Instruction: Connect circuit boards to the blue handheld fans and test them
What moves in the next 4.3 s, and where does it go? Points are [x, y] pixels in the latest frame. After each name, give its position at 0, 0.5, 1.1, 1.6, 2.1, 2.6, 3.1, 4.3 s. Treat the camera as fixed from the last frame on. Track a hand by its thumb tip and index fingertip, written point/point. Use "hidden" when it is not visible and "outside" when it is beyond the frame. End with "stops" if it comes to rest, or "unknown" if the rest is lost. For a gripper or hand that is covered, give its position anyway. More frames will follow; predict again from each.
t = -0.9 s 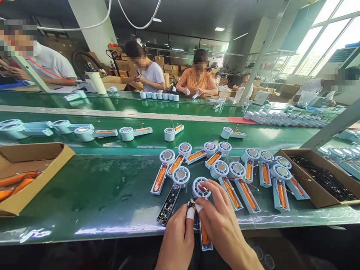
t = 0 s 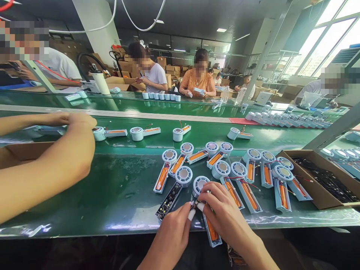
black circuit board: [194, 205] [194, 208] [185, 208] [187, 205] [191, 203] [188, 209] stops
left hand: [186, 216]/[196, 219] [189, 214]/[198, 212] [184, 215]/[188, 201] [186, 216]/[195, 216] [192, 210]/[197, 211] [189, 211]/[190, 202] [189, 215]/[192, 202] [181, 217]/[194, 197]
right hand: [203, 202]/[196, 203] [206, 204]/[199, 197] [201, 204]/[196, 207] [208, 205]/[198, 206] [201, 207]/[196, 211] [203, 204]/[197, 206] [200, 204]/[194, 210] [206, 215]/[197, 214]

